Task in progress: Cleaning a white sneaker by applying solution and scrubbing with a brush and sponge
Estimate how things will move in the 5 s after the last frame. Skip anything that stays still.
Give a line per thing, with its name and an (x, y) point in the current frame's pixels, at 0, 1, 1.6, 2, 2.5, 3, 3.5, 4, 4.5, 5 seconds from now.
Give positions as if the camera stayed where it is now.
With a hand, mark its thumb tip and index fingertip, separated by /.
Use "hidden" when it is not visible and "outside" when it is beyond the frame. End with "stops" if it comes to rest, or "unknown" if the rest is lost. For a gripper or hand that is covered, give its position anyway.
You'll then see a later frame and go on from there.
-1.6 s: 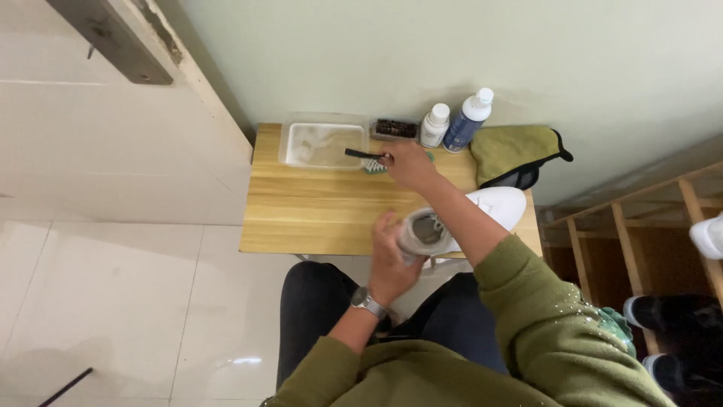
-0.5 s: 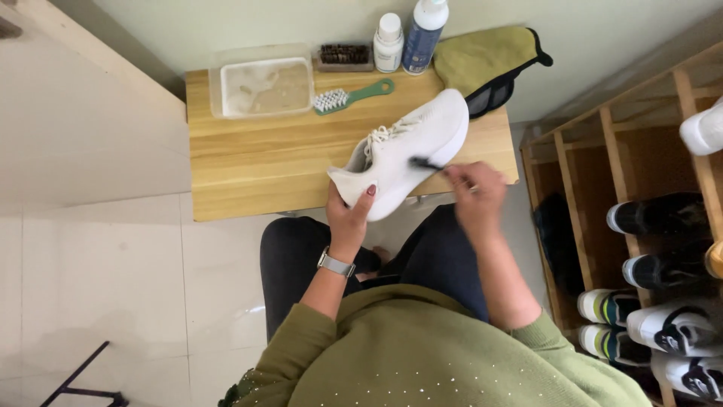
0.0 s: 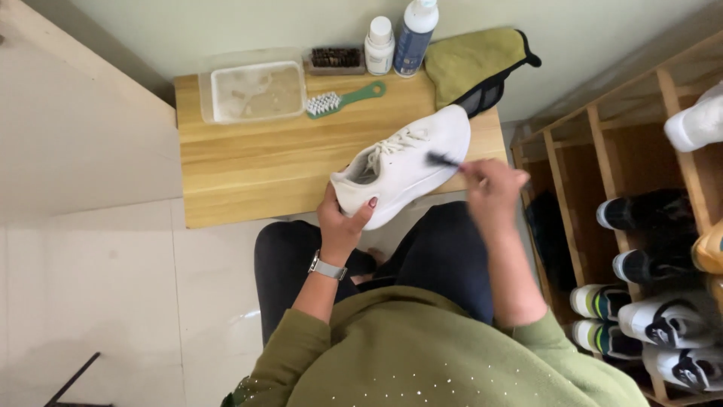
white sneaker: (403, 165) (410, 165) (409, 160) (410, 156) (406, 150) (404, 148) (407, 151) (410, 160) stops
slim black brush: (467, 168) (464, 183) (441, 190) (450, 185) (452, 180) (462, 174) (477, 167) (485, 158) (465, 178) (460, 179)
left hand: (378, 200)/(349, 170) (382, 203)/(356, 167) (382, 199)/(357, 168) (388, 197)/(362, 171) (383, 191)/(356, 169) (379, 185)/(356, 169) (378, 189)/(353, 165) (381, 201)/(357, 161) (386, 204)/(342, 146) (383, 203)/(362, 151)
right hand: (466, 165)/(462, 172) (466, 180)/(462, 185) (446, 188)/(440, 192) (452, 183)/(446, 190) (455, 177)/(447, 184) (462, 170)/(455, 176) (476, 163)/(471, 169) (486, 155)/(483, 160) (454, 175)/(456, 182) (440, 177)/(445, 182)

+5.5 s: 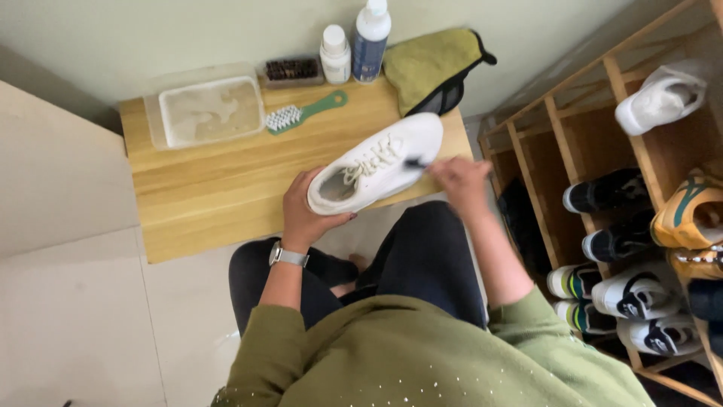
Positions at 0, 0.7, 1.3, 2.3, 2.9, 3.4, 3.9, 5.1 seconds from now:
white sneaker: (377, 164) (377, 160) (373, 145) (373, 149) (376, 150) (377, 150) (380, 149) (384, 151)
slim black brush: (443, 167) (440, 172) (410, 189) (418, 177) (411, 187) (411, 178) (413, 174) (406, 194)
left hand: (355, 215)/(328, 167) (358, 214)/(327, 165) (349, 183)/(331, 178) (348, 185)/(330, 185) (351, 187)/(333, 185) (353, 191)/(334, 184) (356, 191)/(334, 180) (358, 189)/(336, 174)
right hand: (431, 168)/(437, 172) (428, 168)/(429, 178) (397, 190)/(402, 195) (406, 180)/(423, 182) (391, 191)/(409, 193) (390, 184)/(413, 187) (392, 181)/(411, 180) (382, 206)/(401, 204)

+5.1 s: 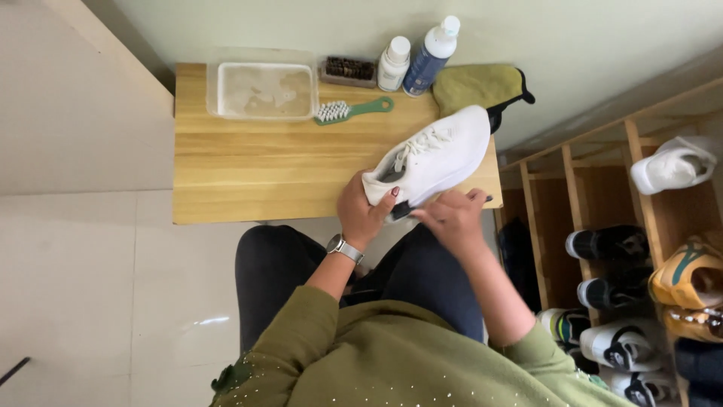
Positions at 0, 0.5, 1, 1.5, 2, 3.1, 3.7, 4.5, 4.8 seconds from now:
white sneaker: (430, 159) (431, 158) (428, 154) (423, 150) (424, 149) (398, 183) (405, 179) (404, 168) (403, 169)
slim black brush: (437, 206) (438, 206) (439, 203) (449, 199) (454, 205) (469, 192) (453, 206) (484, 190) (480, 190)
left hand: (399, 190)/(377, 173) (399, 191)/(377, 174) (398, 188)/(377, 174) (398, 184)/(372, 167) (396, 218)/(388, 193) (366, 211)/(342, 209) (359, 200)/(354, 185) (391, 187)/(394, 168) (389, 193)/(396, 169)
right hand: (412, 213)/(429, 214) (410, 212)/(428, 213) (413, 206)/(429, 208) (428, 198)/(441, 203) (432, 198)/(443, 206) (451, 183)/(460, 193) (427, 204)/(441, 209) (469, 180)/(482, 191) (462, 183)/(472, 191)

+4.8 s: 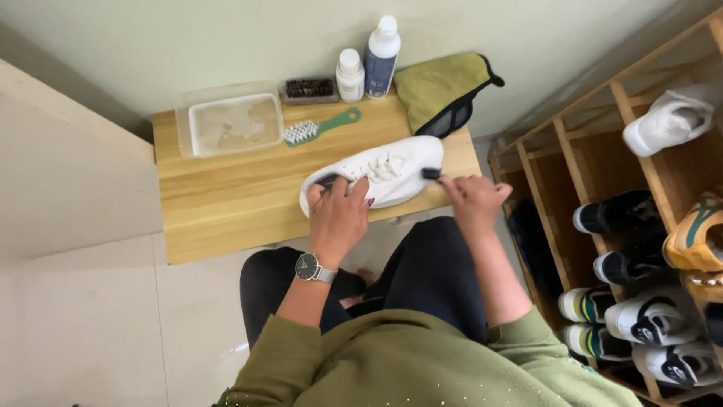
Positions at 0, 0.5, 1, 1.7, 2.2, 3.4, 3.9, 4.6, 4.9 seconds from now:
slim black brush: (461, 184) (436, 205) (444, 205) (459, 192) (457, 189) (453, 197) (468, 199) (458, 190) (456, 198)
left hand: (364, 203)/(367, 179) (365, 201)/(364, 180) (367, 204)/(364, 191) (366, 199)/(363, 187) (365, 199)/(363, 188) (367, 200)/(364, 189) (366, 198)/(363, 185) (370, 185)/(355, 179) (371, 188)/(358, 181)
right hand: (441, 180)/(454, 186) (413, 206)/(428, 208) (421, 206)/(434, 210) (440, 185)/(451, 190) (455, 181)/(460, 193) (443, 191)/(447, 201) (450, 190)/(454, 201) (437, 191)/(447, 196) (432, 200)/(447, 203)

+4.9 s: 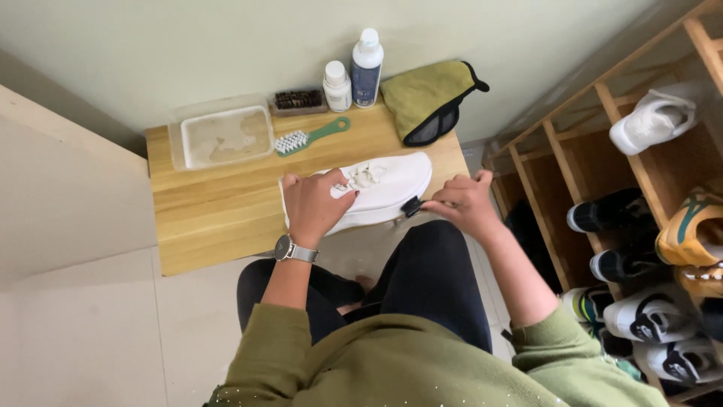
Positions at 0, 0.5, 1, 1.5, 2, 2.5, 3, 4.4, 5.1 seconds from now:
white sneaker: (357, 192) (357, 193) (358, 198) (364, 202) (365, 190) (366, 188) (365, 185) (372, 176) (373, 171)
slim black brush: (444, 200) (451, 189) (470, 181) (460, 197) (448, 197) (437, 200) (423, 207) (396, 219) (410, 201)
left hand: (359, 193)/(345, 187) (356, 194)/(345, 186) (355, 193)/(346, 188) (359, 210)/(355, 205) (365, 205)/(358, 199) (361, 201)/(358, 197) (358, 206)/(357, 192) (355, 185)/(337, 156) (357, 172)/(345, 147)
right hand: (420, 202)/(436, 205) (425, 198)/(442, 192) (447, 192)/(466, 187) (440, 202)/(459, 202) (428, 191)/(445, 198) (420, 198)/(436, 203) (398, 207)/(414, 211) (374, 222)/(390, 222) (389, 199)/(404, 203)

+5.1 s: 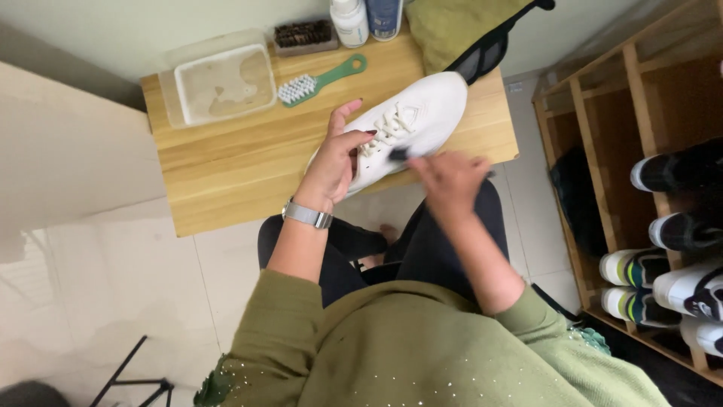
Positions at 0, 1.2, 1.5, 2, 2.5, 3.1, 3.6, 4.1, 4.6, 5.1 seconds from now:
white sneaker: (392, 131) (427, 122) (451, 134) (438, 144) (453, 164) (447, 178) (441, 178) (398, 158) (213, 226) (137, 270)
slim black brush: (436, 164) (536, 186) (531, 221) (517, 225) (528, 249) (531, 273) (526, 274) (517, 231) (396, 147) (248, 149)
left hand: (372, 134)/(359, 100) (383, 185)/(367, 134) (389, 227)/(375, 160) (378, 248)/(361, 176) (378, 260)/(369, 185) (374, 273)/(366, 196) (365, 277)/(360, 200) (339, 265)/(324, 202) (209, 275)/(185, 247) (143, 319)/(117, 297)
right hand: (411, 162)/(428, 166) (514, 179)/(515, 189) (522, 221)/(519, 219) (499, 232)/(503, 227) (513, 261)/(514, 241) (516, 287)/(517, 259) (509, 290)/(514, 261) (500, 237)/(506, 229) (395, 150)/(384, 137) (262, 158)/(228, 147)

